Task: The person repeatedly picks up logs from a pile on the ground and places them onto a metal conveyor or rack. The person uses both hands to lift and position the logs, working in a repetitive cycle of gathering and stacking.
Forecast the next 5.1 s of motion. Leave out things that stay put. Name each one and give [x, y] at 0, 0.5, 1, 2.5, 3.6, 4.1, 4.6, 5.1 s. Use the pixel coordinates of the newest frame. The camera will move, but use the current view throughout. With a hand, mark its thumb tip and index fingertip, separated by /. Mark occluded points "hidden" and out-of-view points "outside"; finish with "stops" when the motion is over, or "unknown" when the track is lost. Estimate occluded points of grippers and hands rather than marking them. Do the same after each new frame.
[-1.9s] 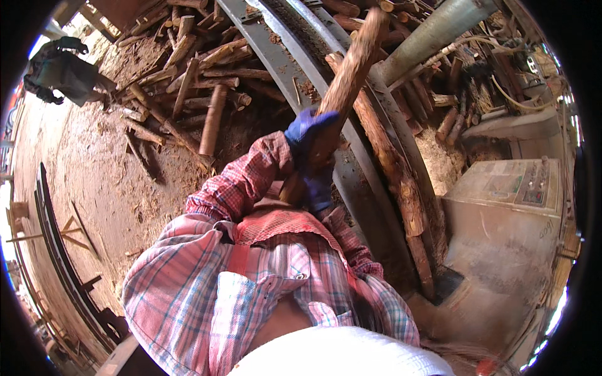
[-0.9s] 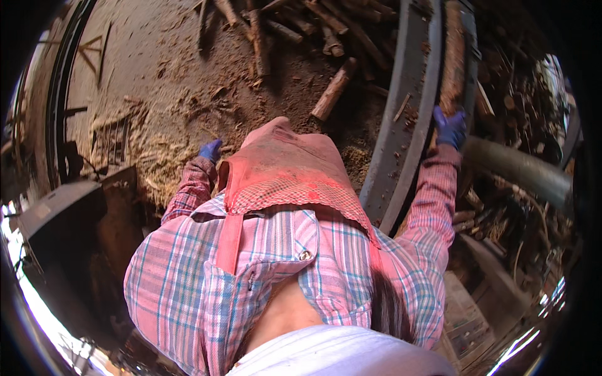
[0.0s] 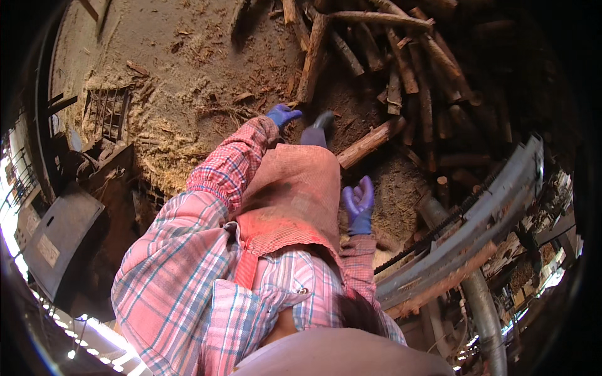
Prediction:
straight reddish-brown log: [312, 58] [313, 69] [338, 103] hidden [414, 293] [414, 293] [414, 293] hidden
short reddish log: [372, 142] [372, 142] [372, 142] [364, 135] [273, 221] [453, 318] [487, 274] [465, 312]
left hand: [298, 113]/[292, 114] [317, 64]/[301, 54] [327, 108]/[334, 103] [227, 199]/[226, 200] [258, 160]/[267, 151] [480, 273]/[496, 233] [386, 170]/[379, 139] [217, 151]/[221, 139]
right hand: [347, 190]/[367, 179] [360, 192]/[368, 193] [336, 168]/[348, 157] [341, 149]/[360, 154] [296, 215]/[277, 201] [434, 250]/[463, 225] [475, 236]/[495, 232] [467, 224]/[489, 235]

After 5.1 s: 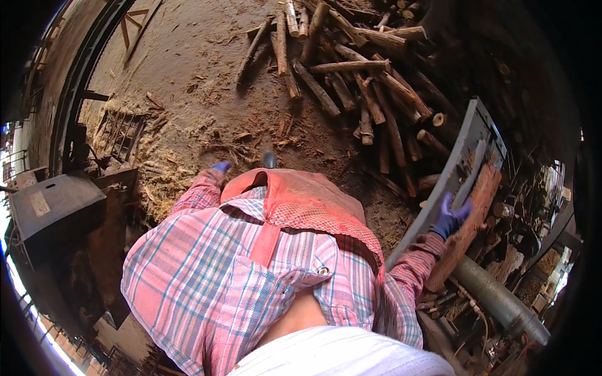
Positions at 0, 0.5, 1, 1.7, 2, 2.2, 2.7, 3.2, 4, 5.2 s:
short reddish log: [468, 224] [437, 118] [437, 118] [437, 118] [437, 118] [437, 118] [437, 118] hidden hidden hidden
thick log with pale stripped patch: [315, 33] [315, 33] [315, 33] [311, 37] [296, 47] [315, 50] [460, 200] [470, 203] [400, 296] [400, 296]
reddish log with knot: hidden hidden hidden [397, 84] [397, 84] [397, 84] [397, 84] [397, 84] [397, 84] [348, 102]
left hand: [226, 172]/[230, 164] [267, 114]/[266, 112] [272, 108]/[273, 112] [274, 58]/[275, 65] [292, 38]/[306, 48] [313, 40]/[326, 55] [416, 159]/[419, 158] [296, 108]/[293, 112] [248, 89]/[248, 95] [325, 82]/[338, 98]
right hand: [445, 194]/[468, 197] [355, 135]/[368, 129] [318, 41]/[335, 41] [311, 46]/[315, 49] [295, 71]/[311, 66] [297, 81]/[313, 77] [431, 202]/[451, 204] [442, 231]/[466, 232] [352, 103]/[363, 98] [362, 111]/[335, 110]

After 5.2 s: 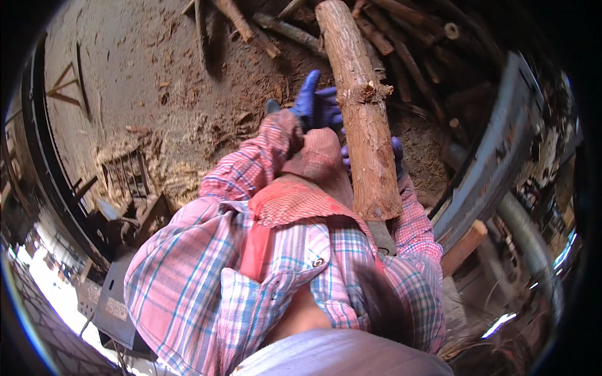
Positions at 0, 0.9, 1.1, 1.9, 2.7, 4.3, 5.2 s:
reddish log with knot: [361, 108] [502, 233] [491, 233] outside stops
thick orange-brown log: hidden hidden hidden hidden hidden [359, 45] [475, 241]
left hand: [318, 73]/[343, 86] [453, 207]/[451, 194] [307, 151]/[306, 150] [219, 151]/[221, 158] [235, 136]/[241, 134] [291, 122]/[295, 122] [453, 270]/[461, 250]
right hand: [386, 137]/[348, 135] [479, 221]/[501, 218] [470, 216]/[490, 213] [356, 186]/[356, 191] [353, 190]/[351, 189] [380, 66]/[360, 67] [443, 255]/[468, 254]

